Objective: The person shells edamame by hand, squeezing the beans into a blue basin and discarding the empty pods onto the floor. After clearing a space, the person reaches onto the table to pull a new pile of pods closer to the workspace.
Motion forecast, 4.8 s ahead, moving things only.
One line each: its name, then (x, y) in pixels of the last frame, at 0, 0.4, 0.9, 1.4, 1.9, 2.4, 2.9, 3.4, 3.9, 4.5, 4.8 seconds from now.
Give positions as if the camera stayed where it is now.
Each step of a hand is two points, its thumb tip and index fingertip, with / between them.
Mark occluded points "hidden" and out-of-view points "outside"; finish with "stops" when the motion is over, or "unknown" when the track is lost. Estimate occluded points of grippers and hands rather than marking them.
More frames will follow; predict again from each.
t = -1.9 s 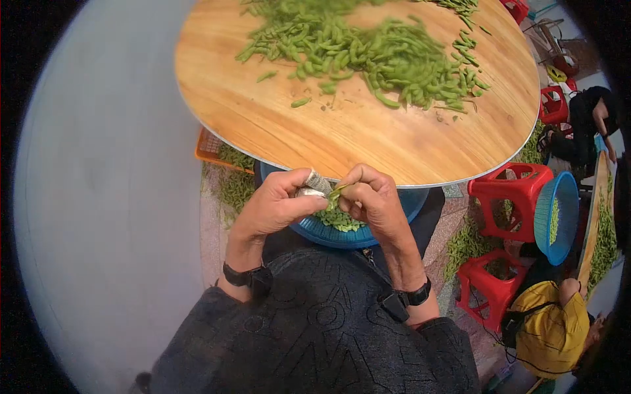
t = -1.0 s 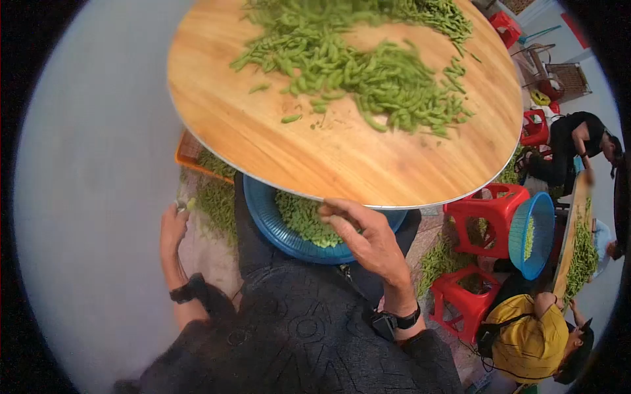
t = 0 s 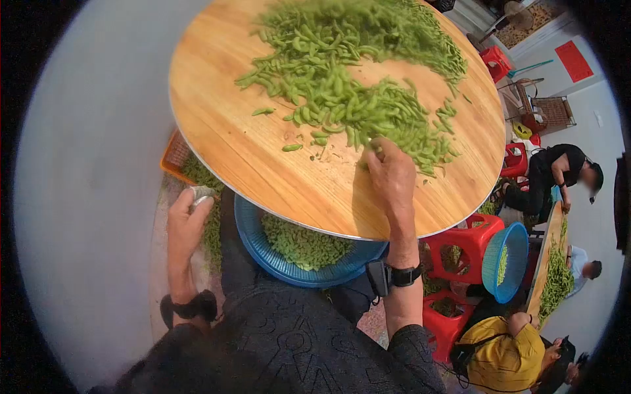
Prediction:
green edamame pod: hidden (355, 137) (346, 145) (333, 198) (339, 204) (341, 207) (341, 209) (343, 211) (342, 211) (340, 216) (339, 220)
left hand: (209, 201)/(207, 201) (236, 203)/(232, 204) (260, 199)/(263, 194) (324, 202)/(326, 204) (331, 208)/(333, 210) (334, 211)/(336, 213) (332, 211)/(335, 213) (333, 212)/(335, 214) (335, 216)/(340, 215) (333, 219)/(336, 216) (329, 222)/(335, 215)
right hand: (370, 153)/(373, 144) (359, 147)/(363, 140) (350, 155)/(356, 150) (337, 212)/(341, 198) (344, 219)/(349, 208) (346, 220)/(351, 210) (345, 224)/(349, 208) (349, 226)/(347, 207) (347, 226)/(346, 207) (345, 232)/(344, 214) (346, 233)/(342, 215)

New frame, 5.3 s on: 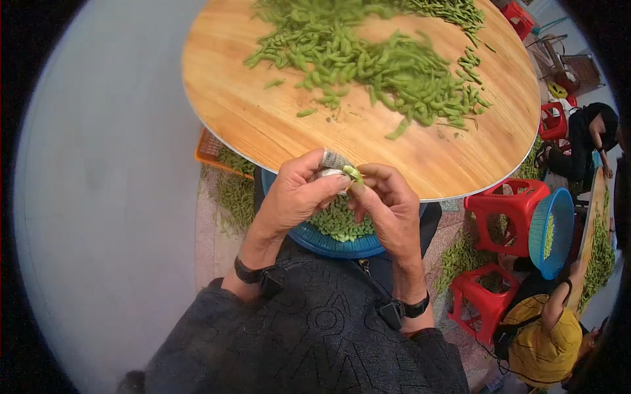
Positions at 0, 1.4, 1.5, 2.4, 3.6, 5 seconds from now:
green edamame pod: (353, 174) (346, 190) (343, 187) (338, 188) (331, 189) hidden
left hand: (343, 179)/(346, 174) (333, 186)/(336, 185) (332, 184)/(335, 183) (329, 190)/(330, 185) (325, 194)/(323, 190) (273, 208)/(280, 201)
right hand: (357, 190)/(357, 170) (366, 188)/(351, 187) (362, 187)/(350, 185) (351, 189)/(345, 177) (351, 212)/(355, 201) (276, 202)/(276, 198)

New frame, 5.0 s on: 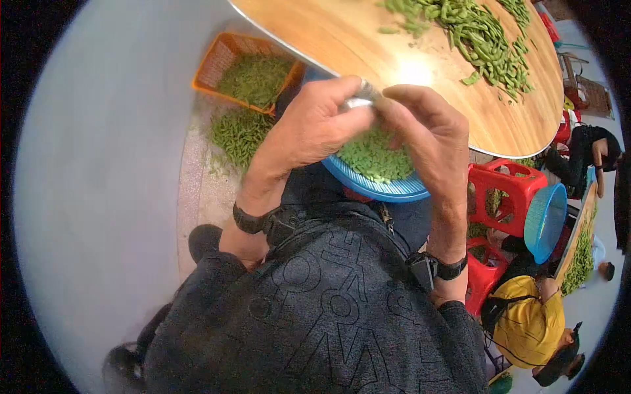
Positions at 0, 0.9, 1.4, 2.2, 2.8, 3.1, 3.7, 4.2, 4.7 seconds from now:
green edamame pod: hidden hidden (365, 179) (373, 181) (380, 182) (371, 174) hidden hidden hidden
left hand: (370, 114)/(374, 109) (348, 143)/(349, 148) (359, 189)/(361, 188) (369, 187)/(366, 191) (379, 187)/(376, 189) (371, 178)/(371, 178) (225, 106)/(220, 100) (237, 114)/(233, 113) (245, 118)/(243, 118)
right hand: (385, 105)/(378, 101) (360, 146)/(355, 126) (369, 189)/(370, 173) (377, 190)/(379, 173) (386, 182)/(381, 175) (401, 174)/(404, 174) (361, 131)/(363, 125) (375, 124)/(378, 120) (407, 134)/(408, 126)

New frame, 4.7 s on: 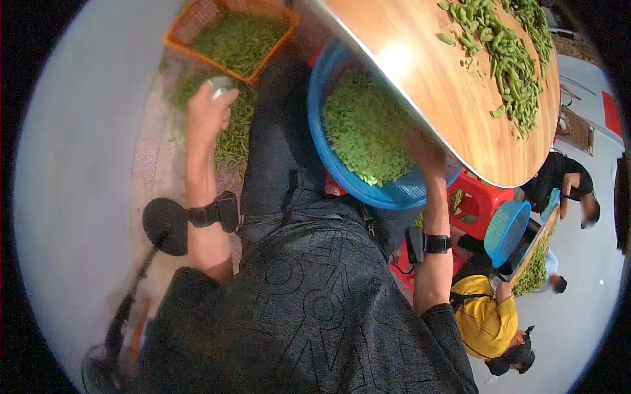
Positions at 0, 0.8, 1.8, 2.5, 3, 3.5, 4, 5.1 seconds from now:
left hand: (234, 91)/(231, 90) (229, 96)/(228, 92) (235, 97)/(233, 89) (235, 98)/(234, 89) (233, 100)/(232, 96) (218, 106)/(216, 103) (184, 129)/(174, 131) (375, 199)/(383, 185)
right hand: (408, 137)/(410, 129) (413, 137)/(416, 123) (399, 136)/(402, 134) (422, 157)/(412, 159) (413, 161)/(405, 163) (396, 149)/(375, 143) (243, 95)/(249, 34) (420, 204)/(416, 189)

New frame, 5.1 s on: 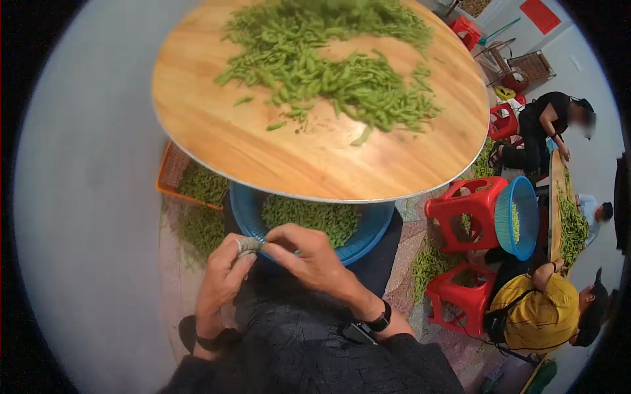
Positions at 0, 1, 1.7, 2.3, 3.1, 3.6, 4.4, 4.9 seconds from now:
green edamame pod: hidden (346, 113) (345, 134) (339, 138) (341, 141) (344, 144) (346, 153) (347, 157)
left hand: (252, 260)/(256, 249) (303, 142)/(309, 143) (338, 140)/(337, 147) (336, 144)/(336, 145) (336, 145)/(334, 149) (339, 148)/(338, 152) (338, 153)/(340, 158) (337, 154)/(338, 159)
right hand: (268, 252)/(269, 243) (358, 119)/(358, 115) (351, 149)/(351, 134) (347, 153)/(348, 138) (348, 152)/(348, 137) (351, 155)/(344, 147) (354, 157)/(346, 157) (357, 156)/(347, 154)

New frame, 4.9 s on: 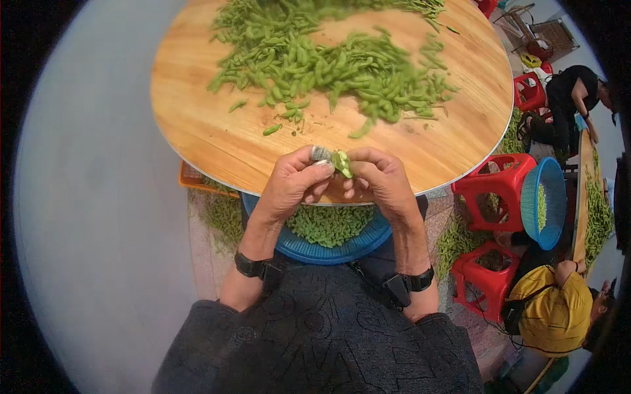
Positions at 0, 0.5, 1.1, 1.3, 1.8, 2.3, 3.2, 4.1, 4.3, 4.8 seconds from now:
green edamame pod: (341, 164) (329, 163) (313, 182) (310, 183) (302, 192) (292, 195) hidden hidden hidden hidden
green edamame pod: hidden hidden hidden hidden hidden hidden hidden (292, 75) (313, 96) (333, 139)
left hand: (328, 164)/(331, 167) (324, 169)/(321, 174) (305, 191)/(304, 190) (303, 193)/(303, 189) (293, 202)/(294, 202) (283, 204)/(285, 202) (199, 205)/(202, 207) (207, 178)/(211, 174) (244, 162)/(251, 153) (321, 154)/(322, 149)
right hand: (352, 162)/(343, 158) (335, 163)/(329, 153) (321, 185)/(309, 174) (315, 190)/(305, 182) (311, 203)/(297, 187) (302, 206)/(295, 190) (307, 66)/(306, 60) (295, 70)/(297, 66) (327, 79)/(314, 92) (338, 156)/(333, 134)

